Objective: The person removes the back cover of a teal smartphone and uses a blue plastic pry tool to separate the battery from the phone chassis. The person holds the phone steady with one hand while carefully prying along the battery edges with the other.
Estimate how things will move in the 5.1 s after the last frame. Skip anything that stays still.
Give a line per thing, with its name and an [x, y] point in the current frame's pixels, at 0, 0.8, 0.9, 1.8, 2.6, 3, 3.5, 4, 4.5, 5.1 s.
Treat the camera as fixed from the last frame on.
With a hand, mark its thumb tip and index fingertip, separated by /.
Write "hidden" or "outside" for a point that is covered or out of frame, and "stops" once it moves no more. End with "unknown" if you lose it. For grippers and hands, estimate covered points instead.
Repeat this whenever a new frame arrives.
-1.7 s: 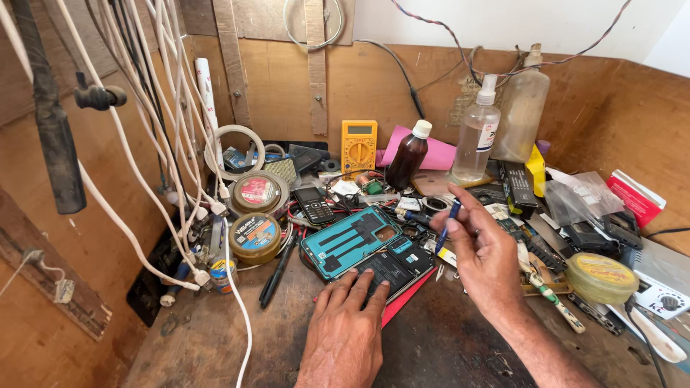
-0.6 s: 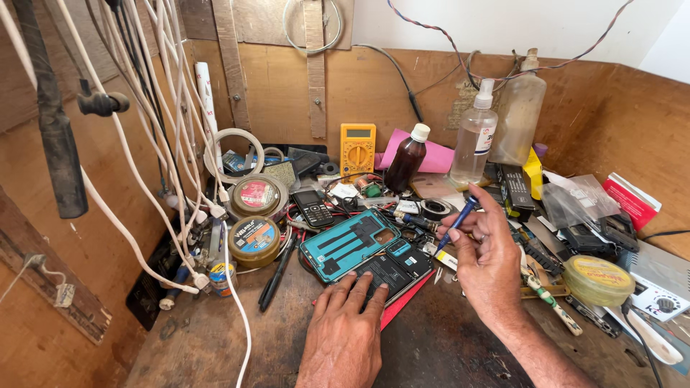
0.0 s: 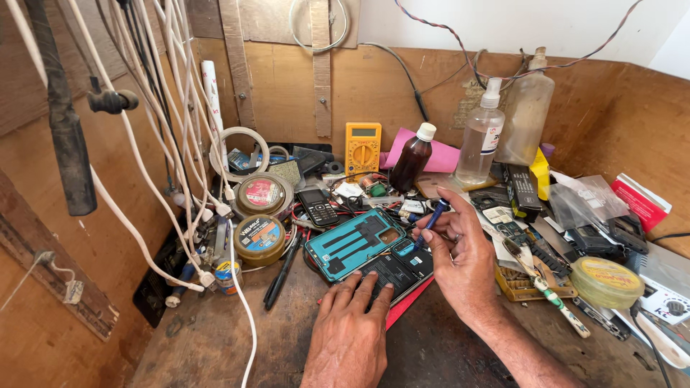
blue precision screwdriver: [431, 222] [418, 226] [418, 225] [420, 218] [413, 212] [408, 215] [411, 213] [414, 213] stops
left hand: [375, 323]/[384, 286] [394, 319]/[386, 279] [396, 320]/[388, 282] [391, 315]/[384, 279] [391, 304]/[386, 268] [385, 299]/[380, 267] [389, 304]/[384, 267] [387, 308]/[384, 270] [387, 311]/[382, 273] [390, 315]/[384, 277]
right hand: [425, 234]/[439, 191] [407, 236]/[422, 192] [409, 237]/[424, 191] [412, 227]/[419, 192] [403, 214]/[407, 183] [400, 202]/[411, 207] [404, 207]/[405, 181] [408, 210]/[407, 179] [406, 226]/[409, 187] [411, 214]/[409, 182]

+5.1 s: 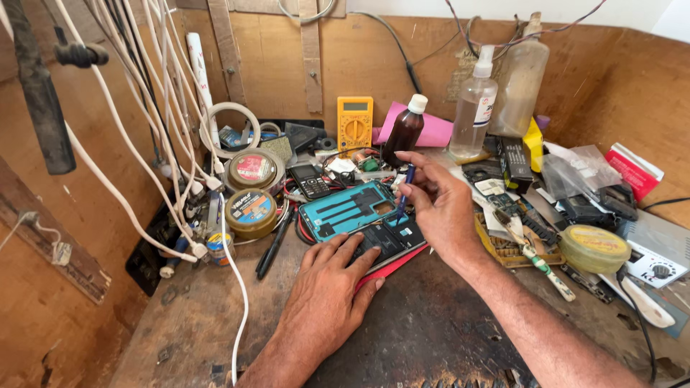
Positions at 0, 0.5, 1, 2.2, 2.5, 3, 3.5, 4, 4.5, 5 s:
blue precision screwdriver: [405, 189] [403, 188] [421, 187] [445, 194] [435, 198] [433, 200] [435, 196] stops
right hand: [400, 187]/[398, 155] [398, 196]/[400, 156] [417, 199]/[430, 150] [438, 203]/[455, 161] [424, 205]/[438, 167] [427, 211]/[432, 169] [423, 210]/[437, 162] [435, 202]/[442, 162] [423, 206]/[440, 163] [435, 191]/[441, 160]

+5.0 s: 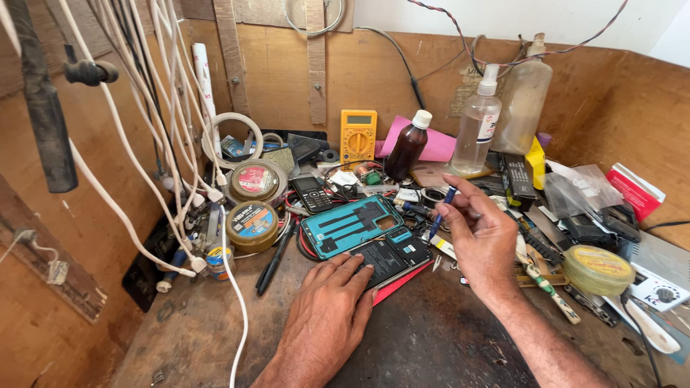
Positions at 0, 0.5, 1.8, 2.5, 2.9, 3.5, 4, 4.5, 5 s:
blue precision screwdriver: [442, 212] [444, 209] [426, 204] [429, 201] [426, 199] [429, 200] [431, 201] [429, 203] [419, 204]
right hand: [440, 208]/[446, 177] [443, 208]/[451, 173] [413, 215]/[433, 173] [425, 208]/[433, 167] [424, 203]/[428, 168] [428, 199]/[432, 164] [427, 208]/[438, 166] [424, 211]/[437, 168] [407, 211]/[422, 173]

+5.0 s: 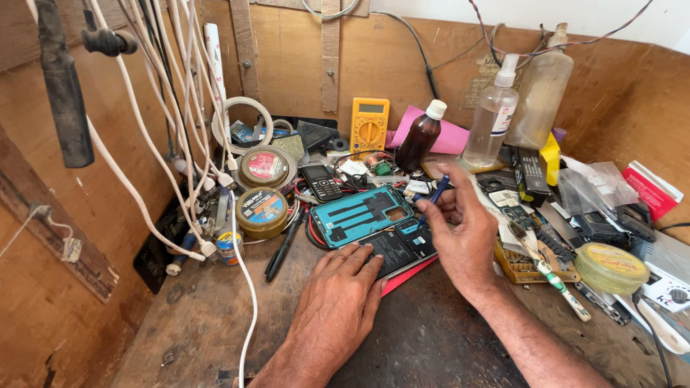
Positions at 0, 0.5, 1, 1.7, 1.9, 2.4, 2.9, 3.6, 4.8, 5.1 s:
blue precision screwdriver: [434, 197] [440, 185] [419, 190] [417, 193] [414, 192] [416, 192] [419, 189] [414, 190] [415, 188] [419, 192]
left hand: [381, 284]/[377, 259] [381, 284]/[378, 259] [381, 285]/[376, 261] [380, 285]/[376, 259] [380, 285]/[376, 258] [381, 286]/[377, 261] [388, 285]/[346, 209] [384, 289]/[345, 221] [382, 291]/[352, 231] [383, 291]/[352, 233]
right hand: [422, 204]/[440, 165] [430, 196]/[453, 151] [410, 199]/[428, 156] [401, 201]/[425, 158] [401, 203]/[421, 157] [402, 208]/[422, 160] [410, 189]/[423, 157] [404, 192]/[415, 158] [412, 186]/[420, 144] [415, 197]/[426, 152]

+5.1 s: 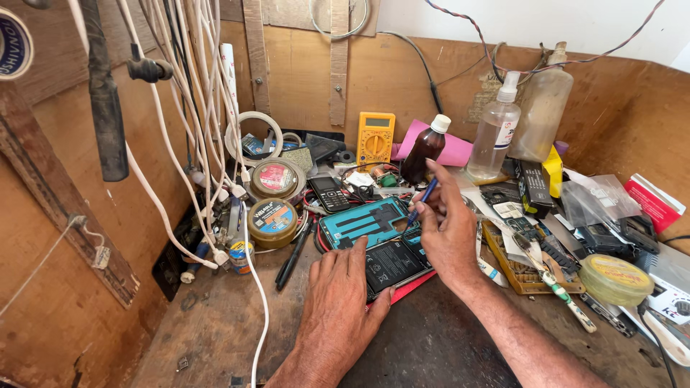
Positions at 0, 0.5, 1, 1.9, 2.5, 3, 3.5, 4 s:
blue precision screwdriver: [424, 199] [462, 197] [451, 195] [440, 195] [475, 242] [506, 240] [479, 259] [483, 253]
opened black smartphone body with battery: [391, 265] [401, 263] [404, 262] [403, 261] [403, 261] [406, 266] stops
left hand: [389, 295]/[359, 239] [388, 292]/[371, 241] [388, 296]/[386, 266] [389, 295]/[386, 266] [387, 297]/[387, 266] [390, 299]/[382, 256] [393, 302]/[367, 246] [404, 297]/[384, 250]
right hand: [419, 205]/[431, 161] [459, 196]/[485, 164] [447, 201]/[464, 164] [434, 199]/[448, 166] [458, 251]/[463, 238] [492, 251]/[486, 248] [465, 260]/[472, 262] [474, 258]/[474, 250]

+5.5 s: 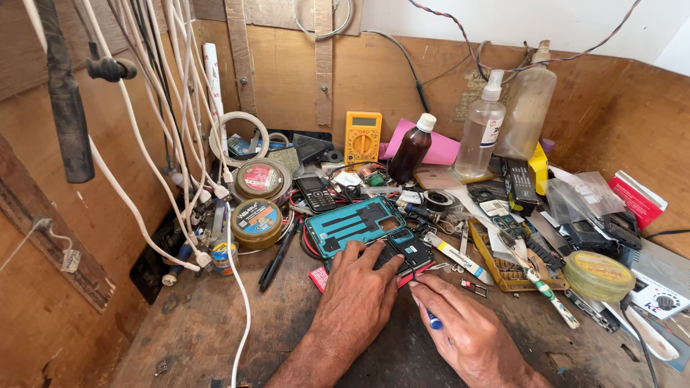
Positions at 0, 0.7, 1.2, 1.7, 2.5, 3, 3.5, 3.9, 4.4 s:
blue precision screwdriver: [427, 307] [428, 307] [428, 307] [480, 224] [444, 213] [438, 209] [440, 208] [440, 209] [435, 196]
right hand: [420, 312]/[416, 287] [420, 312]/[417, 285] [422, 310]/[416, 284] [472, 225]/[475, 210] [440, 215]/[455, 185] [432, 214]/[450, 181] [432, 211]/[453, 180] [432, 214]/[453, 179] [428, 200]/[448, 169]

